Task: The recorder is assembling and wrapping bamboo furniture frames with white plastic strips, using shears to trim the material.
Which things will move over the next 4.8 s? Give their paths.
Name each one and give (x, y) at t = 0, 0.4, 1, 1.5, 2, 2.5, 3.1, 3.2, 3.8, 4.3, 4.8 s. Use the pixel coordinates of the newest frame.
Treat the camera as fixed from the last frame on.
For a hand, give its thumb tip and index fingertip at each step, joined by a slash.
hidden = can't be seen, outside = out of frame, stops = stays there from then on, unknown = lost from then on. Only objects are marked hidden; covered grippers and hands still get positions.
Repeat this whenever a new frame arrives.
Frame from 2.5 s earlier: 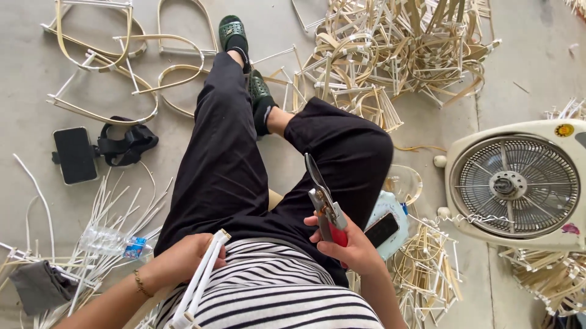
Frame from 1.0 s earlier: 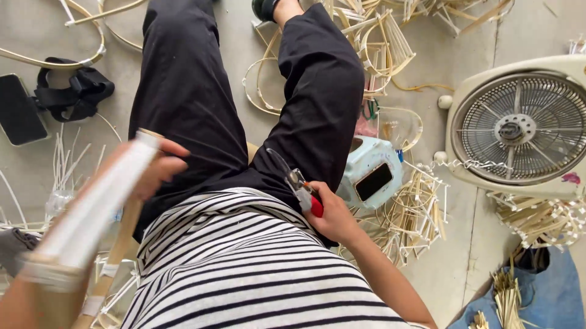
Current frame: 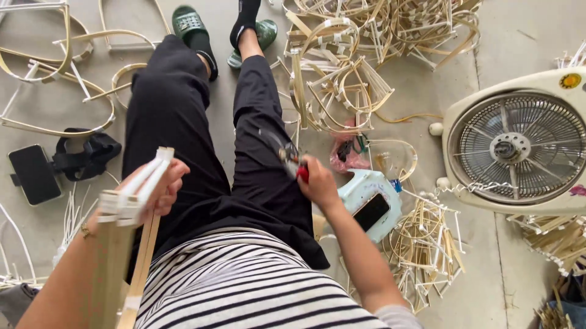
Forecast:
red-handled pruning shears: (293, 163) (303, 137) (324, 132) (292, 215) (291, 198) (275, 196) (269, 205) (278, 195) (276, 143) (291, 196) (283, 202)
U-shaped bamboo frame with white crossbar: (136, 228) (114, 191) (113, 157) (196, 265) (212, 227) (226, 214) (217, 219) (212, 210) (249, 210) (242, 214) (247, 232)
left hand: (171, 161)/(179, 167) (130, 119)/(123, 120) (168, 96)/(164, 108) (231, 183)/(247, 180) (235, 169)/(248, 157) (237, 168)/(248, 167) (236, 175)/(246, 175) (233, 172)/(246, 170) (238, 162)/(246, 153) (246, 163)/(255, 173) (248, 179)/(253, 192)
right hand: (299, 173)/(303, 156) (303, 150)/(310, 135) (309, 148)/(318, 136) (289, 242)/(283, 214) (289, 226)/(286, 185) (285, 222)/(279, 176) (278, 218)/(277, 191) (280, 213)/(281, 195) (262, 173)/(260, 153) (298, 225)/(287, 181) (288, 224)/(283, 185)

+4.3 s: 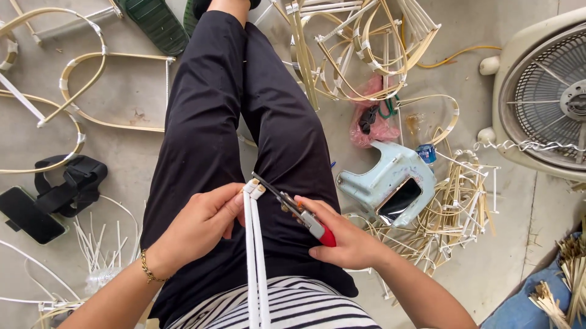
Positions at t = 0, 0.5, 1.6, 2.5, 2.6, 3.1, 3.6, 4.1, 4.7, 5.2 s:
red-handled pruning shears: (304, 218) (294, 217) (291, 211) (284, 196) (285, 197) (287, 206) (283, 201) (275, 219) (263, 238) (263, 238)
U-shaped bamboo frame with white crossbar: (249, 265) (256, 271) (251, 260) (229, 261) (229, 263) (238, 259) (237, 253) (191, 176) (219, 180) (84, 88)
left hand: (244, 196)/(257, 197) (250, 204)/(259, 212) (237, 199)/(250, 187) (235, 191)/(246, 189) (233, 191)/(245, 189) (235, 199)/(246, 200) (238, 199)/(249, 199) (142, 112)/(153, 95) (145, 113)/(159, 98) (41, 153)/(49, 147)
right hand: (314, 254)/(297, 196) (302, 244)/(294, 195) (307, 243)/(292, 191) (297, 211)/(291, 184) (299, 214)/(292, 186) (304, 229)/(288, 188) (301, 223)/(284, 182) (300, 230)/(289, 185) (292, 120)/(272, 118) (310, 103)/(316, 99)

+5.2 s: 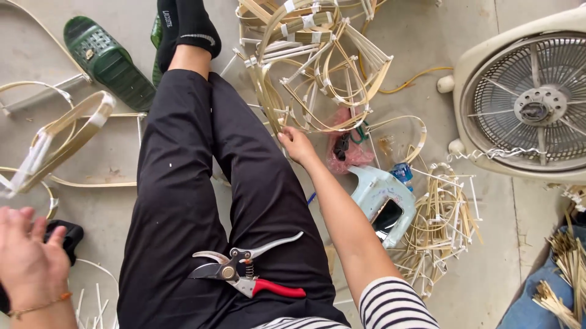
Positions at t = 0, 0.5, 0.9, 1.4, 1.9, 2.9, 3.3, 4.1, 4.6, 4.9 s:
red-handled pruning shears: (245, 274) (245, 274) (245, 274) (245, 274) (245, 274) (245, 274) (240, 260) (267, 248) stops
U-shaped bamboo frame with white crossbar: (57, 146) (85, 125) stops
U-shaped bamboo frame with white crossbar: (273, 96) (313, 95) (182, 194) (279, 162) (251, 190) (222, 233) (184, 253) (46, 134) (60, 138) (60, 138)
U-shaped bamboo frame with white crossbar: hidden hidden (288, 91) (288, 91) (288, 91) (288, 91) (288, 91) (288, 91) (294, 94) (326, 118)
left hand: (13, 214)/(22, 207) (191, 185)/(190, 163) (207, 189)/(210, 172) (202, 230)/(188, 194) (203, 252)/(179, 212) (104, 205)/(154, 181) (237, 190)/(252, 186) (43, 184)/(33, 168) (202, 191)/(186, 164) (201, 188)/(187, 165)
right hand: (282, 133)/(287, 129) (388, 151)/(370, 168) (312, 257)/(298, 252) (316, 171)/(307, 144) (292, 187)/(282, 174) (267, 212)/(254, 198) (247, 244)/(235, 223) (300, 197)/(296, 167) (280, 119)/(284, 117) (351, 136)/(346, 148)

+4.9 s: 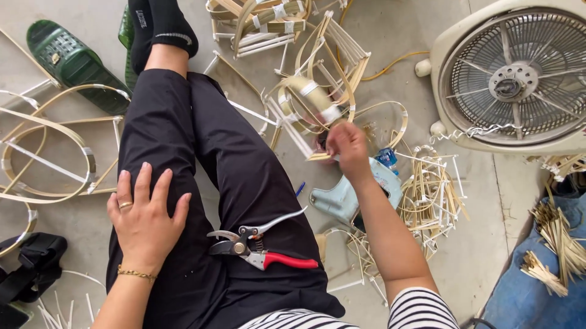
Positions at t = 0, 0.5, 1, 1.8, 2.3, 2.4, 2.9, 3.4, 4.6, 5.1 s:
U-shaped bamboo frame with white crossbar: (307, 114) (270, 157) (161, 151) (206, 172) (223, 176) (204, 181) (226, 181) (218, 195) (283, 218) (285, 219)
gray cloth with red trim: (323, 140) (323, 140) (327, 140) (285, 168) (200, 197) (196, 175) (223, 112) (201, 194) (249, 155) (257, 154)
left hand: (185, 196)/(168, 174) (214, 193)/(208, 186) (124, 210)/(123, 186) (193, 227)/(204, 200) (201, 232)/(205, 209) (203, 240)/(207, 220) (203, 246)/(215, 225) (204, 254)/(213, 231) unknown
right hand: (335, 130)/(330, 142) (244, 226)/(251, 212) (331, 146)/(335, 141) (296, 164)/(286, 153) (195, 200)/(197, 180) (202, 181)/(209, 163) (220, 145)/(230, 141) (215, 176)/(215, 168) (250, 154)/(239, 158) (258, 153)/(245, 154)

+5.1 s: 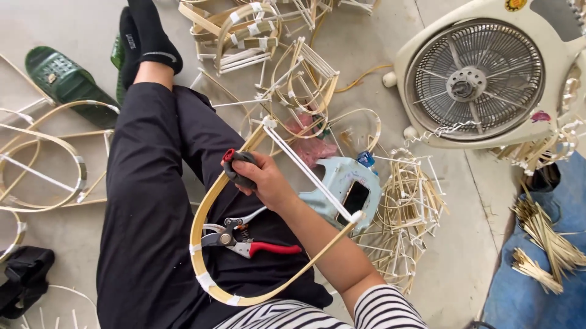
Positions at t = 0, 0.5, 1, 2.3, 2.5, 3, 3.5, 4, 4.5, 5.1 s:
U-shaped bamboo frame with white crossbar: (264, 219) (269, 219) (253, 222) (229, 200) (231, 205) (192, 193) (202, 203) (213, 223) (206, 250) (181, 167)
gray cloth with red trim: (238, 167) (245, 165) (166, 208) (189, 211) (203, 138) (189, 223) (195, 171) (190, 206) (200, 191) (220, 181)
right hand: (237, 163)/(226, 165) (244, 162)/(233, 163) (177, 214)/(161, 204) (185, 221)/(181, 210) (207, 148)/(209, 127) (190, 205)/(190, 181) (202, 177)/(204, 165) (186, 213)/(189, 194) (195, 211)/(197, 191) (224, 192)/(221, 168)

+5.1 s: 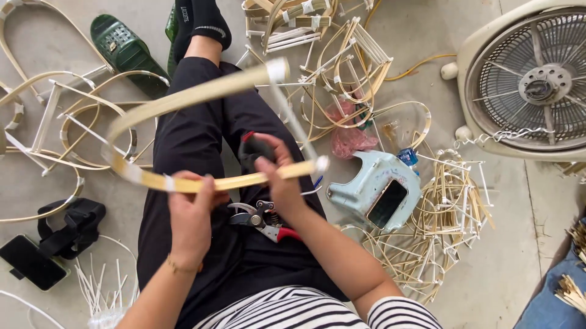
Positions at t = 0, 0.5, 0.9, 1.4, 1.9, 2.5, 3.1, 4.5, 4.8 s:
U-shaped bamboo frame with white crossbar: (218, 133) (213, 220) (163, 200) (187, 215) (204, 218) (223, 258) (229, 254) (34, 118) (34, 118)
U-shaped bamboo frame with white crossbar: hidden (349, 73) (349, 73) (349, 73) (349, 73) (349, 73) (349, 73) (309, 98) (230, 160)
gray cloth with red trim: (256, 150) (251, 202) (279, 180) (349, 139) stops
left hand: (200, 179)/(189, 176) (181, 202)/(142, 162) (105, 175)/(90, 143) (112, 191)/(79, 167) (128, 204)/(89, 179) (207, 219)/(220, 198) (242, 223)/(244, 237) (204, 187)/(178, 156) (175, 163)/(167, 132)
right hand: (257, 162)/(256, 138) (263, 213)/(240, 197) (282, 199)/(269, 170) (315, 158)/(313, 132) (269, 195)/(257, 174) (248, 197)/(245, 187) (246, 189)/(255, 166) (334, 140)/(337, 133) (295, 214)/(298, 181)

